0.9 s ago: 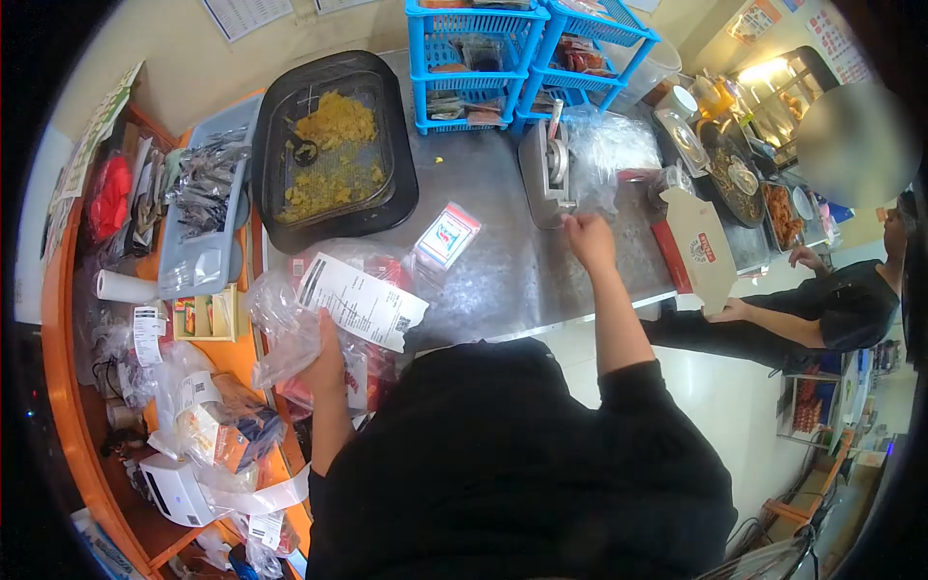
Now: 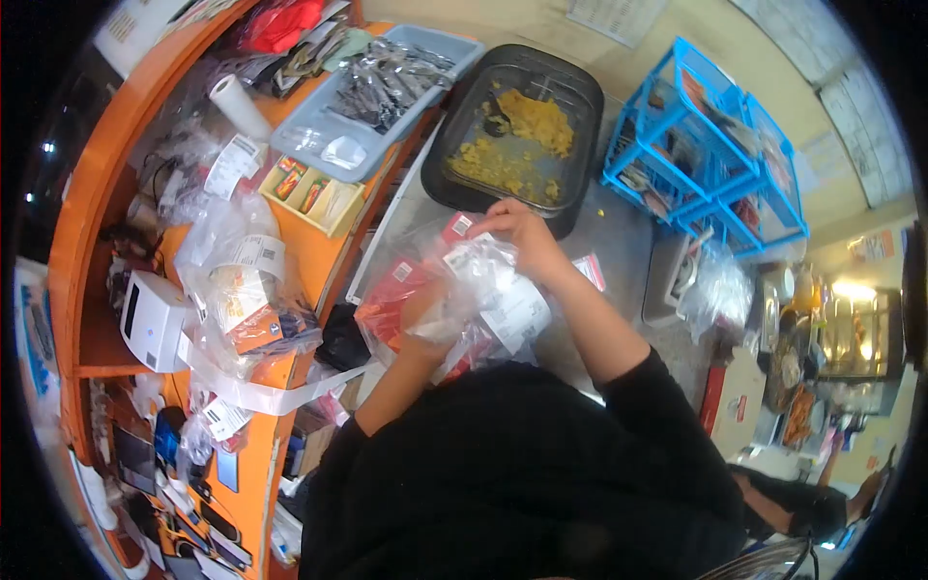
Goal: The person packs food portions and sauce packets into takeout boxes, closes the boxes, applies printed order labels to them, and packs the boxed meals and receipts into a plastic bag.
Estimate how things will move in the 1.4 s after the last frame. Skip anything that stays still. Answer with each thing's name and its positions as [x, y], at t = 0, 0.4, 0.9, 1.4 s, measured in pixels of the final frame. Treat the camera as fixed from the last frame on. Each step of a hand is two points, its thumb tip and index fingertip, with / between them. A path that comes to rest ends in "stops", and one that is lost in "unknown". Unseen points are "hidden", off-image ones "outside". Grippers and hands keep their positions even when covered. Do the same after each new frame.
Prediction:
clear plastic bag with red meal boxes and receipt: [447, 294] [436, 291] [424, 292] [422, 294]
right hand: [481, 252]/[477, 236] [443, 221]/[447, 199] [318, 174]/[317, 176] [331, 193]/[329, 193]

